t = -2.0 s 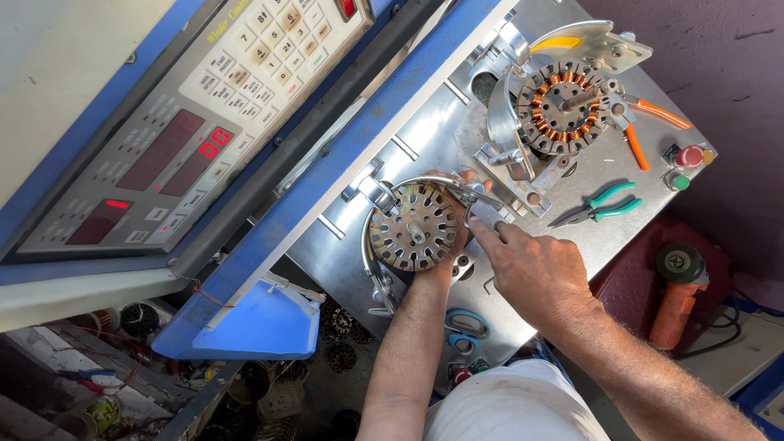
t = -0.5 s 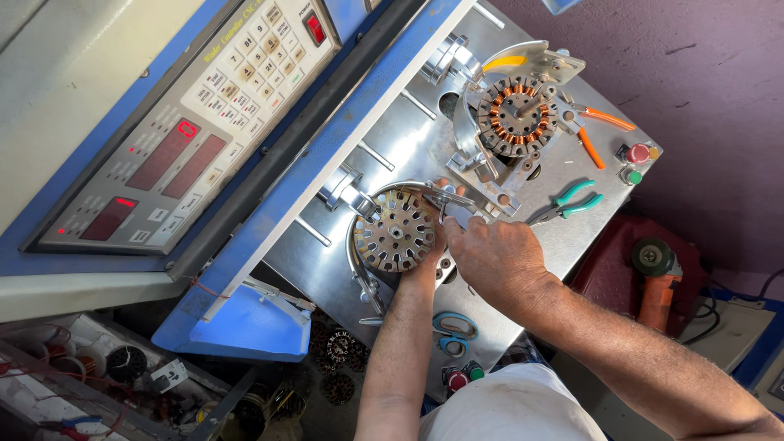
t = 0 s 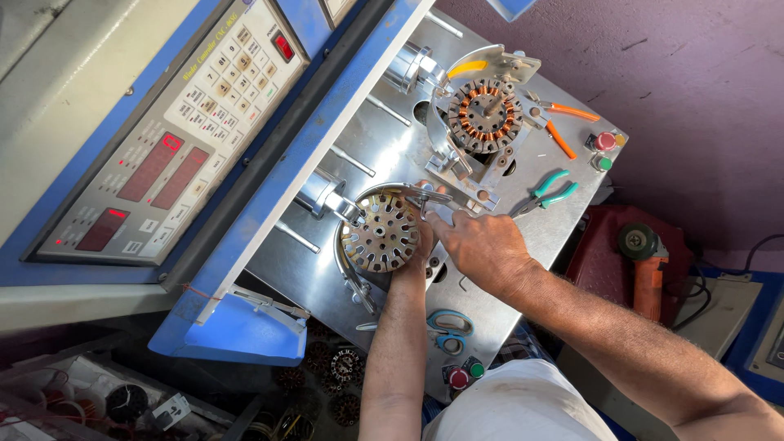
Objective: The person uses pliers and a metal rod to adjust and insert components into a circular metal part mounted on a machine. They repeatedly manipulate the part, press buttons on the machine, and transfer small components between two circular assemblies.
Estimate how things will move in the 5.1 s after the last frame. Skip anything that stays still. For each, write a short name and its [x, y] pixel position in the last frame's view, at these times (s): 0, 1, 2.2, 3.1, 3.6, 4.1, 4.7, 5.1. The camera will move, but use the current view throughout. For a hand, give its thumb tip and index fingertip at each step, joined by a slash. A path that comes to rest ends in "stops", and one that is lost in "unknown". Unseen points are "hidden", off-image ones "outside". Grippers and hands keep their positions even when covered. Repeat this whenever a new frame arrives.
dark metal hex key: [424, 206] [422, 212] [422, 205] [424, 211] [424, 218] stops
left hand: [400, 199]/[412, 184] [410, 197]/[414, 180] [390, 200]/[401, 185] [396, 200]/[404, 188] [378, 199]/[390, 186] [384, 196]/[396, 189] [392, 200]/[403, 189] [431, 214]/[431, 199]
right hand: [456, 237]/[436, 207] [433, 230]/[428, 220] [446, 232]/[433, 213] [453, 233]/[430, 216] [448, 238]/[430, 217] [453, 235]/[432, 215] [453, 238]/[431, 219] [442, 244]/[436, 222]

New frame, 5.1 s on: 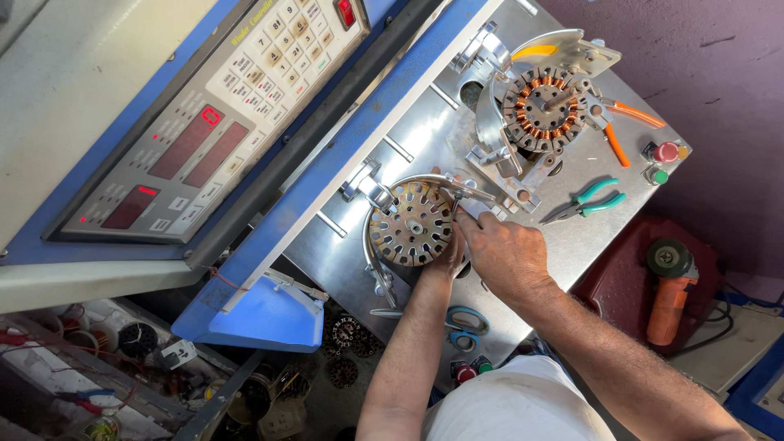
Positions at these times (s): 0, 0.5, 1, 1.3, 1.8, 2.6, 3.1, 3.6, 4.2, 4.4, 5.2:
dark metal hex key: [456, 209] [453, 208] [443, 206] [440, 227] [451, 280] [499, 262] stops
thin yellowish strip: hidden hidden hidden hidden hidden [452, 225] [458, 226] [464, 223] [478, 233] [485, 242] [513, 281]
left hand: [459, 201]/[460, 184] [441, 219]/[439, 199] [434, 213]/[444, 192] [453, 269]/[441, 238] [459, 346]/[459, 333] [476, 356]/[460, 376] [487, 367]/[461, 367] [493, 370]/[458, 363] [491, 332]/[471, 328] [489, 312]/[475, 309] [491, 264]/[495, 257]
right hand: [470, 236]/[467, 212] [477, 230]/[460, 211] [457, 232]/[454, 220] [459, 256]/[462, 251] [472, 296]/[471, 286] [464, 223]/[453, 215] [483, 229]/[470, 219] [491, 225]/[478, 217] [516, 237]/[505, 234] [517, 247]/[502, 241] [542, 287]/[528, 279]

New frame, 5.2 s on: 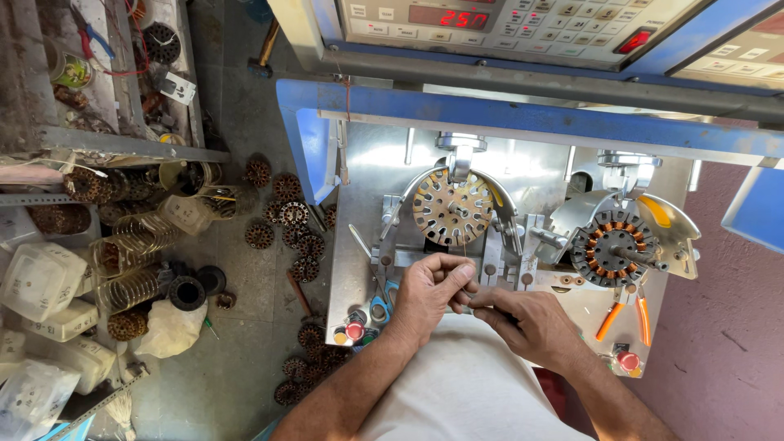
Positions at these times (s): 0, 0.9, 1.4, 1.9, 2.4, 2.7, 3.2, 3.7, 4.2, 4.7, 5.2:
thin yellowish strip: [467, 294] [458, 231] [456, 239] [455, 239] [454, 241] [453, 241] [449, 232] [468, 191] [458, 196] [449, 215] [456, 222]
left hand: [468, 268]/[472, 268] [486, 311]/[480, 316] [486, 317]/[478, 316] [486, 319]/[478, 318] [485, 322]/[478, 318] [484, 323]/[477, 320] [470, 333]/[464, 324] [357, 333]/[356, 326] [311, 319]/[315, 313] [308, 311]/[313, 306] [306, 307]/[311, 303]
right hand: [481, 316]/[477, 303] [473, 253]/[462, 235] [469, 260]/[459, 244] [468, 260]/[460, 242] [467, 262]/[459, 244] [467, 260]/[458, 245] [458, 252]/[457, 237] [472, 194]/[480, 202] [460, 201]/[474, 213] [447, 224]/[456, 240] [456, 233]/[469, 241]

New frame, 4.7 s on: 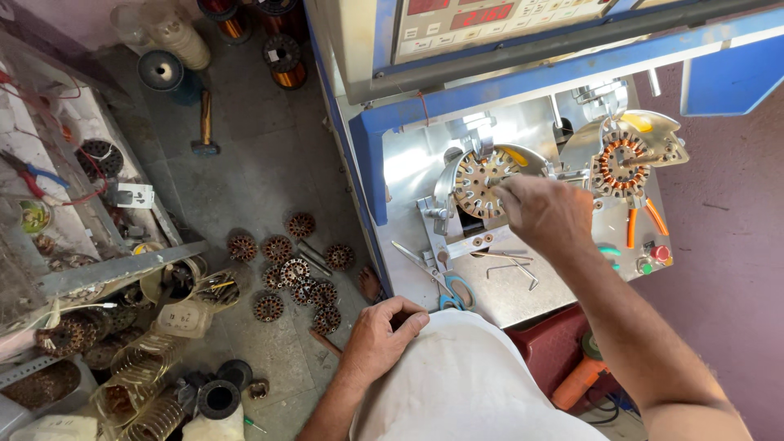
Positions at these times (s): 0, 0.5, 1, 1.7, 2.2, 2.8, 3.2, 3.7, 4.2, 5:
thin yellowish strip: [492, 184] [502, 186] [492, 170] [510, 223] hidden hidden hidden hidden hidden hidden
left hand: [424, 318]/[421, 314] [420, 316]/[416, 314] [418, 321]/[415, 317] [431, 318]/[424, 315] [486, 312]/[476, 311] [483, 310]/[473, 311] [479, 308]/[469, 309] [545, 289]/[531, 290] [538, 283]/[526, 287] [498, 316]/[487, 314]
right hand: [496, 191]/[507, 201] [509, 193]/[520, 196] [491, 177]/[515, 183] [514, 229]/[527, 229] [524, 259]/[533, 260] [533, 283]/[535, 280] [545, 286]/[544, 282] [610, 244]/[606, 241] [614, 239]/[612, 237] [514, 282]/[520, 277]

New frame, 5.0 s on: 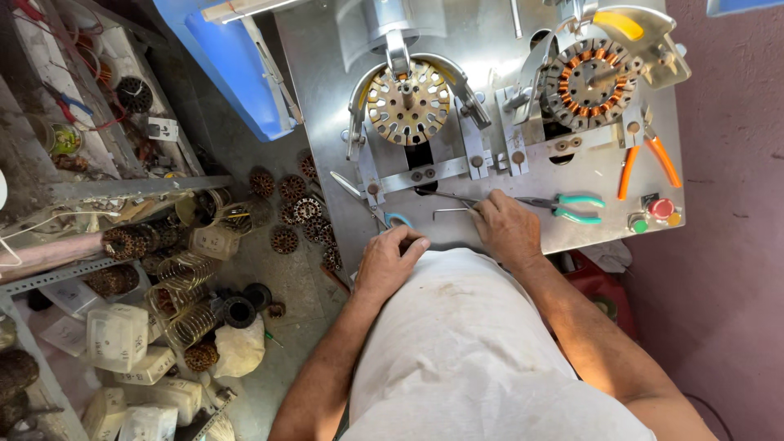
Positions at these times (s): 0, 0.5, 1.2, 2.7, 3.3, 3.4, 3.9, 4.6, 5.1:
dark metal hex key: [447, 195] [461, 190] [426, 134] [451, 199] stops
thin silver hex key: [470, 206] [496, 206] hidden hidden [442, 124] [443, 124] [442, 123] [442, 203] [524, 179]
left hand: [426, 241]/[419, 239] [438, 201]/[441, 194] [402, 107]/[396, 97] [404, 113]/[418, 109] [400, 107]/[413, 101] [400, 108]/[413, 101] [400, 108]/[413, 102] [424, 195]/[422, 190] [505, 168]/[495, 164]
right hand: [471, 214]/[481, 211] [513, 224]/[521, 219] [432, 146]/[434, 133] [442, 130]/[441, 118] [442, 132]/[452, 125] [444, 134]/[454, 127] [445, 131]/[453, 127] [461, 211]/[470, 207] [544, 180]/[542, 175]

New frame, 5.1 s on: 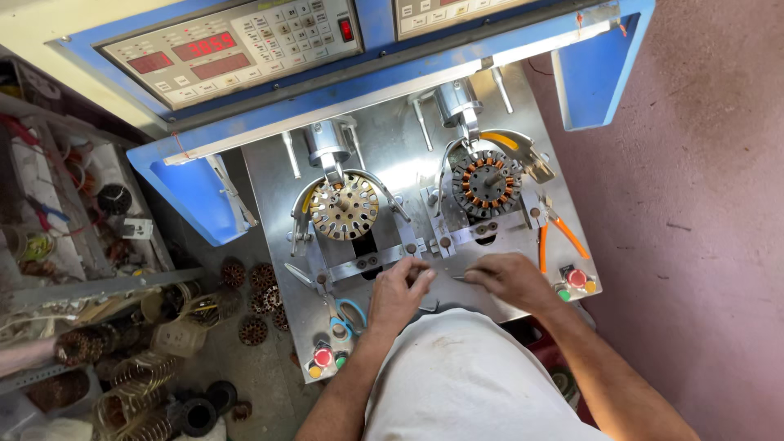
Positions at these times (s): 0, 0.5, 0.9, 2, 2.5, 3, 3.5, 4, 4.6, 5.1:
thin silver hex key: [456, 277] hidden hidden [426, 285] stops
left hand: [431, 272]/[425, 267] [438, 135]/[416, 140] [462, 115]/[439, 121] [509, 185]/[503, 187] [512, 194]/[505, 193] [515, 195]/[509, 196] [513, 213]/[496, 193] [347, 298]/[314, 294] [347, 301]/[305, 294] [377, 221]/[302, 217]
right hand: [469, 278]/[468, 273] [526, 116]/[528, 106] [502, 129]/[508, 126] [489, 121]/[487, 113] [474, 148]/[472, 136] [479, 156]/[462, 146] [483, 163]/[472, 155] [488, 160]/[478, 159] [436, 137]/[423, 130] [321, 150]/[338, 141]

